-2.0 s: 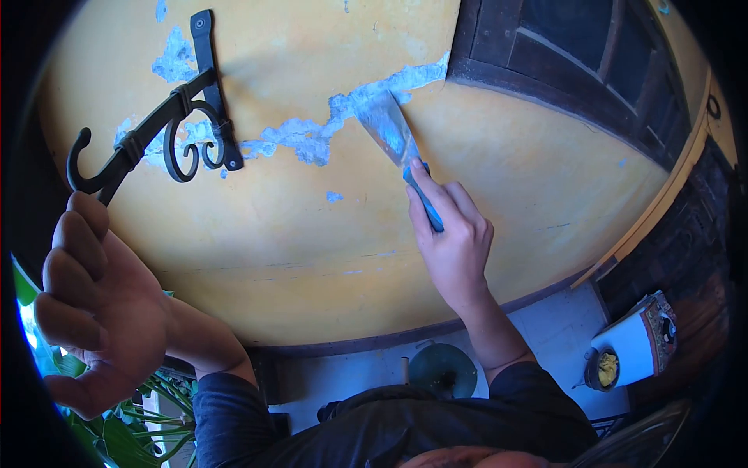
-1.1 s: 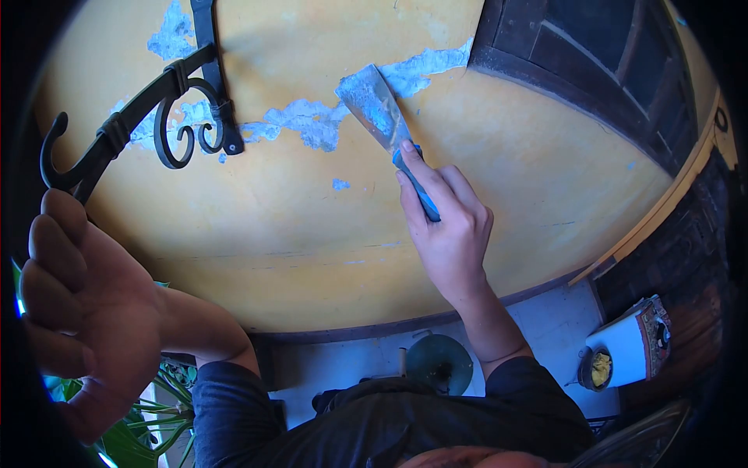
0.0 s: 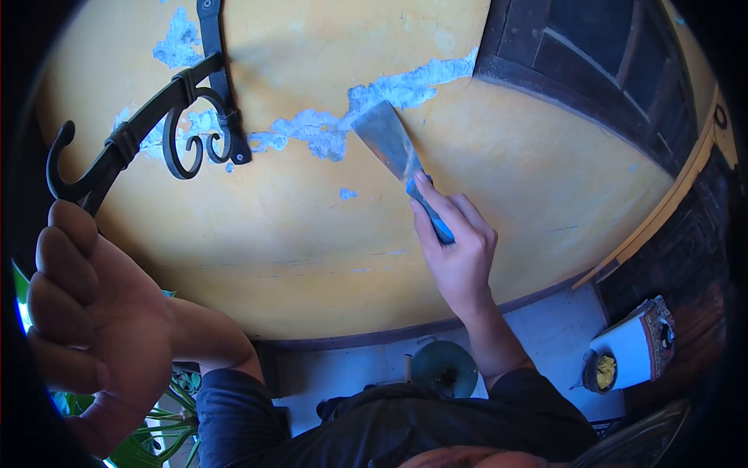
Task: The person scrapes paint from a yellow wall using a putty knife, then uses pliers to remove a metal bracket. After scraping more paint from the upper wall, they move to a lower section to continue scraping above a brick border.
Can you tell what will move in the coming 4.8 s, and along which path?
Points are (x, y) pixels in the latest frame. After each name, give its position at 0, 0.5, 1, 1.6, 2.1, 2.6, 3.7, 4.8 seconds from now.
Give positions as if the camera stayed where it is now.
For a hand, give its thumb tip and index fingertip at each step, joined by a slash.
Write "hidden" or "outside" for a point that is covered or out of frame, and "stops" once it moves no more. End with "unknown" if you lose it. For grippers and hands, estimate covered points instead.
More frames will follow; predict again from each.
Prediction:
putty knife with blue handle: (407, 166) (429, 151) (442, 128) (439, 127) (453, 158) (469, 171) (464, 250) (414, 259)
right hand: (414, 201)/(418, 169) (436, 193)/(445, 160) (450, 173)/(458, 138) (448, 176)/(458, 141) (462, 201)/(472, 169) (473, 207)/(483, 179) (462, 275)/(479, 263) (408, 282)/(411, 283)

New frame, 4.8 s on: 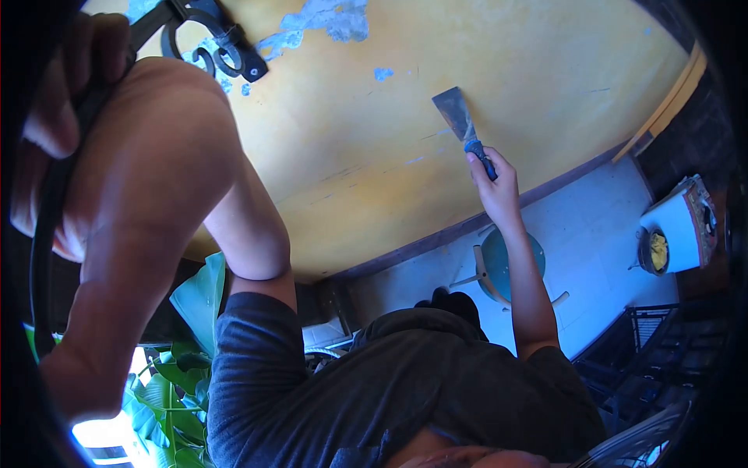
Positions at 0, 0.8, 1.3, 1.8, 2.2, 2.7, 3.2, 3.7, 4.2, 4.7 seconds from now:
putty knife with blue handle: (466, 132) (443, 132) (421, 109) (425, 118) (417, 110) (423, 115) (419, 109) (424, 116) (416, 106) (419, 103)
right hand: (468, 156)/(470, 158) (446, 154)/(451, 150) (429, 139)/(437, 129) (424, 141)/(432, 133) (419, 136)/(428, 126) (425, 138)/(434, 124) (423, 134)/(431, 120) (425, 138)/(436, 122) (421, 136)/(430, 125) (425, 131)/(430, 126)

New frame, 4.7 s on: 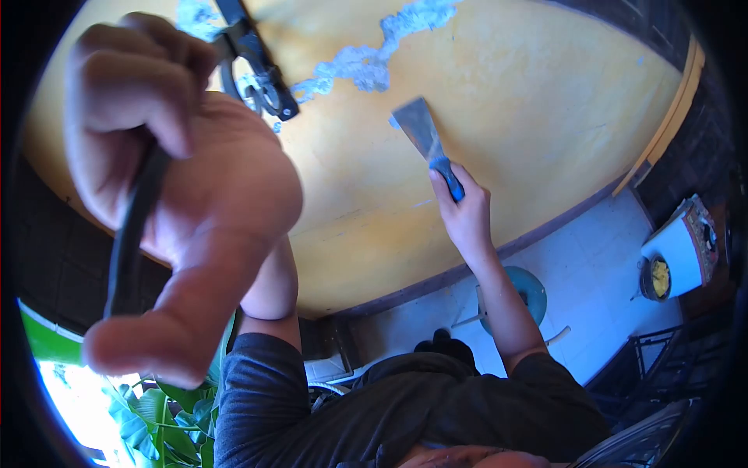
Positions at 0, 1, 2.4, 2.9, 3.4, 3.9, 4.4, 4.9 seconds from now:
putty knife with blue handle: (431, 149) (426, 133) (432, 119) (436, 136) (423, 114) (407, 99) (413, 119) (405, 120)
left hand: (132, 366)/(137, 137) (196, 382)/(196, 125) (279, 48)/(240, 26) (281, 52)/(244, 27) (265, 50)/(237, 24) (273, 58)/(237, 23) (254, 54)/(234, 24) (256, 60)/(229, 24)
right hand: (435, 174)/(440, 170) (431, 158)/(435, 153) (437, 148)/(447, 150) (439, 161)/(445, 158) (428, 137)/(437, 135) (417, 131)/(428, 130) (417, 143)/(427, 135) (413, 151)/(422, 144)

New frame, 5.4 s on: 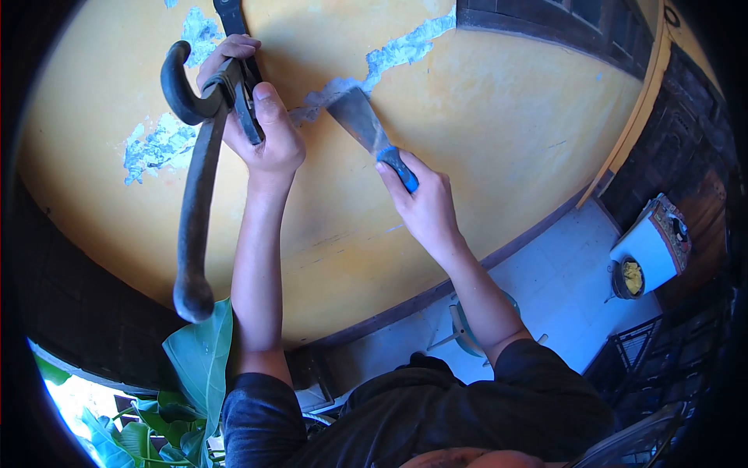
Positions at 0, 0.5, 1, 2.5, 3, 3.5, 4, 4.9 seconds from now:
putty knife with blue handle: (378, 140) (378, 144) (389, 141) (406, 139) (410, 145) (412, 135) (442, 141) (431, 123)
left hand: (268, 79)/(240, 47) (268, 83)/(244, 48) (268, 81)/(241, 46) (271, 86)/(244, 44) (254, 154)/(204, 54) (384, 367)/(373, 369) (383, 374)/(366, 381) outside/(595, 425)
right hand: (381, 167)/(389, 164) (386, 173)/(394, 173) (394, 165)/(400, 166) (411, 161)/(418, 163) (410, 164)/(419, 165) (416, 158)/(424, 156) (449, 162)/(455, 160) (436, 143)/(443, 142)

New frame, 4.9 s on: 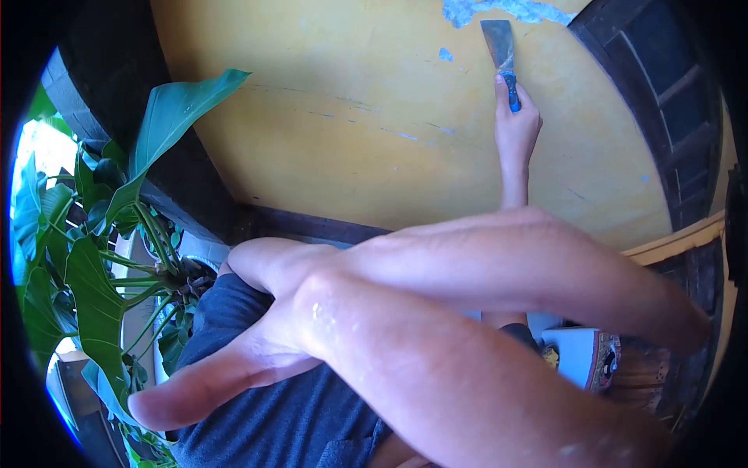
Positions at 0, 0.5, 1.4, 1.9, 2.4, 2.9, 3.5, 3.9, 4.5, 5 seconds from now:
putty knife with blue handle: (505, 66) (512, 51) (520, 43) (518, 58) (515, 40) (503, 45) (500, 41) (469, 24) (429, 28) (407, 169)
left hand: (371, 411)/(521, 382) (368, 361)/(525, 354) (260, 130)/(480, 196) (259, 47)/(414, 65) (271, 39)/(409, 60) (272, 92)/(475, 160) (468, 261)/(468, 204) unknown
right hand: (500, 78)/(503, 87) (501, 58)/(504, 72) (508, 49)/(513, 62) (507, 60)/(515, 73) (504, 52)/(507, 68) (496, 58)/(498, 73) (496, 66)/(508, 57) (465, 48)/(482, 32) (424, 53)/(442, 35) (401, 182)/(401, 189)

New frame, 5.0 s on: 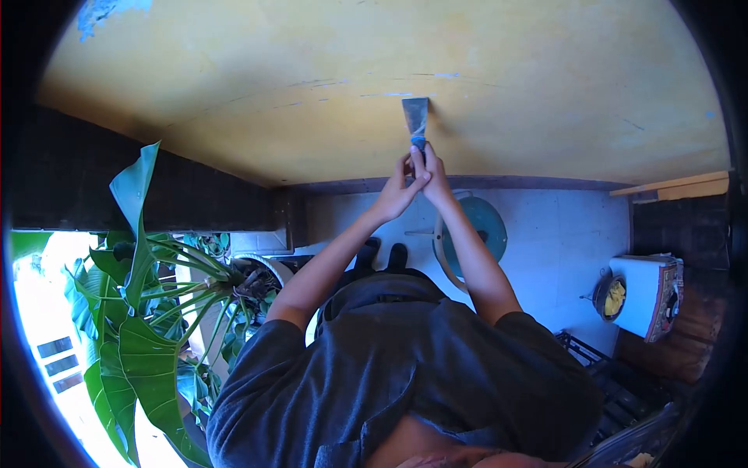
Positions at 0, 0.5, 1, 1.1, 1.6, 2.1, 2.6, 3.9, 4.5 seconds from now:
putty knife with blue handle: (417, 129) (394, 51) (396, 54) (386, 42) (372, 129) (340, 123) (325, 120) (311, 130) (312, 133)
left hand: (425, 172)/(411, 152) (417, 97)/(424, 93) (413, 93)/(428, 95) (401, 81)/(421, 85) (380, 152)/(386, 154) (350, 145)/(361, 149) (329, 145)/(342, 150) (315, 151)/(324, 156) (321, 154)/(330, 159)
right hand: (413, 147)/(417, 154) (391, 82)/(400, 93) (393, 78)/(398, 87) (386, 72)/(392, 84) (367, 148)/(370, 151) (337, 144)/(341, 147) (317, 143)/(322, 145) (304, 150)/(306, 153) (306, 151)/(309, 159)

